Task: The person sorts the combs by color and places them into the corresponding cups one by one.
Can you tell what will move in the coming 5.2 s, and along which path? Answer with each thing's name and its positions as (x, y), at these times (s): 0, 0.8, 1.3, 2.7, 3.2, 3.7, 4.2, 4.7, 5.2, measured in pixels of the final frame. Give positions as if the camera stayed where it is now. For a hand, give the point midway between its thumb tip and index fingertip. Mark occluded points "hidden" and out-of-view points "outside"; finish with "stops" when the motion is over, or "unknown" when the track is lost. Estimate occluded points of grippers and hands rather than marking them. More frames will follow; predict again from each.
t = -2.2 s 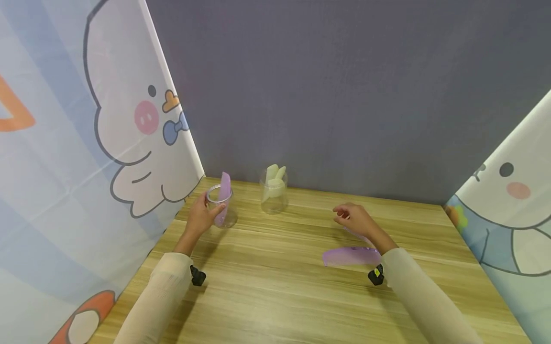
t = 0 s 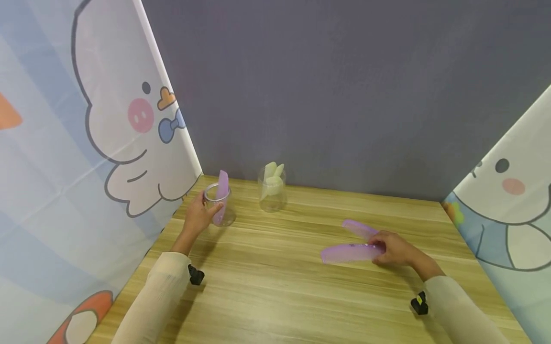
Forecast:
purple comb: (351, 252) (351, 250) (346, 241) (324, 226) (315, 221) (305, 216) (298, 210) (286, 206) (275, 200)
right hand: (375, 258) (376, 255) (372, 248) (347, 232) (338, 226) (328, 220) (320, 217) (309, 212) (297, 206)

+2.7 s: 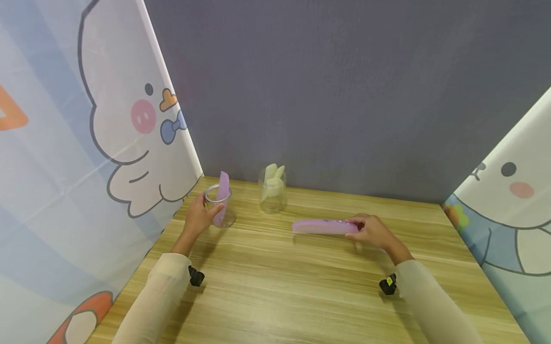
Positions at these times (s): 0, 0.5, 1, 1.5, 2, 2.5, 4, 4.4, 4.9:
purple comb: (325, 226) (316, 221) (306, 216) (299, 210) (287, 207) (276, 201) (241, 188) (235, 187) (222, 196)
right hand: (347, 234) (338, 227) (328, 222) (321, 218) (310, 213) (298, 208) (259, 190) (250, 182) (243, 172)

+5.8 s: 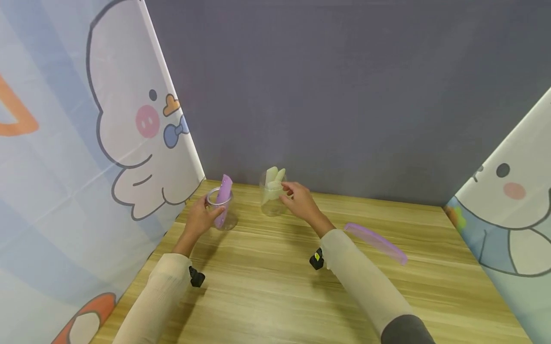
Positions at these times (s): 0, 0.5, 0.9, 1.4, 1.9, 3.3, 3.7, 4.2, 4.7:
right hand: (279, 191) (306, 198) (319, 200) (334, 206) (353, 214) (393, 252) (396, 258) (397, 259) (400, 255)

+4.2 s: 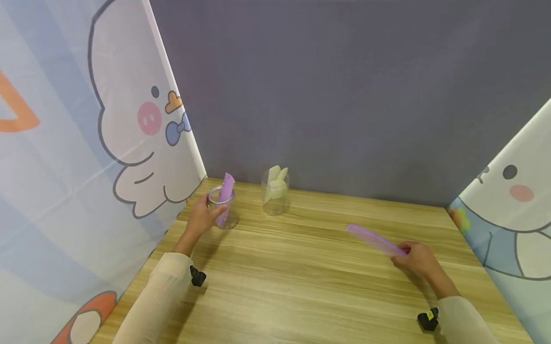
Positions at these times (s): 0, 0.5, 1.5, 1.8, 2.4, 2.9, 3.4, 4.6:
purple comb: (378, 241) (380, 238) (371, 229) (366, 225) (354, 220) (344, 218) (334, 215) (297, 206)
right hand: (400, 260) (403, 256) (393, 244) (389, 240) (375, 232) (363, 229) (351, 224) (315, 212)

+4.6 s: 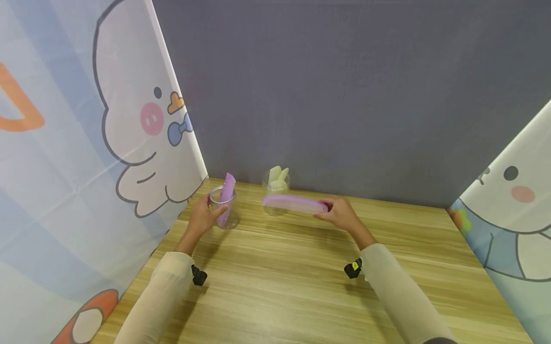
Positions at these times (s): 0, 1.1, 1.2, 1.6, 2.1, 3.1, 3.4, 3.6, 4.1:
purple comb: (295, 204) (263, 192) (260, 192) (248, 191) (243, 189) (231, 188) stops
right hand: (315, 212) (282, 200) (279, 199) (266, 197) (260, 191) (240, 177) (237, 180) (234, 184) (229, 182)

